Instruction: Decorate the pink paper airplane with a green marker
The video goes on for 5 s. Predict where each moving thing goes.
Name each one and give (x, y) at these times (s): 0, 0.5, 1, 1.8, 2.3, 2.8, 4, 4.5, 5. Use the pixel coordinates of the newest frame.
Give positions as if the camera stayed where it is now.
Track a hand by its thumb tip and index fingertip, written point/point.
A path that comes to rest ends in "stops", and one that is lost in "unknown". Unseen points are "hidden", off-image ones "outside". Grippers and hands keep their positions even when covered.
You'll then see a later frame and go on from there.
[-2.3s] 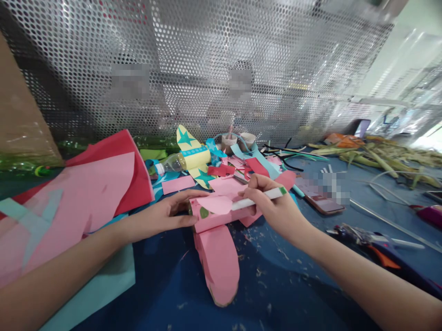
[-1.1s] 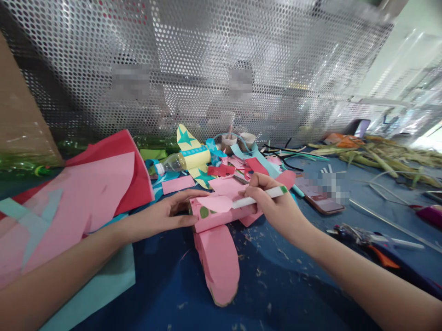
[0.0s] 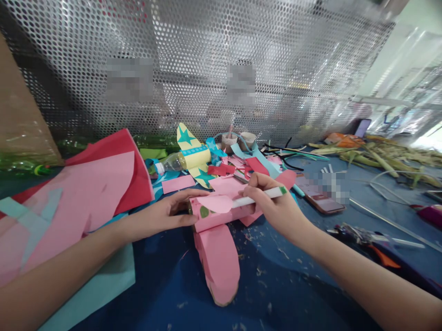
white marker with green end: (258, 198) (259, 197) (269, 187) (258, 192) stops
right hand: (245, 190)/(254, 200) (246, 190)/(255, 200) (260, 174)/(267, 191) (244, 184)/(255, 190) stops

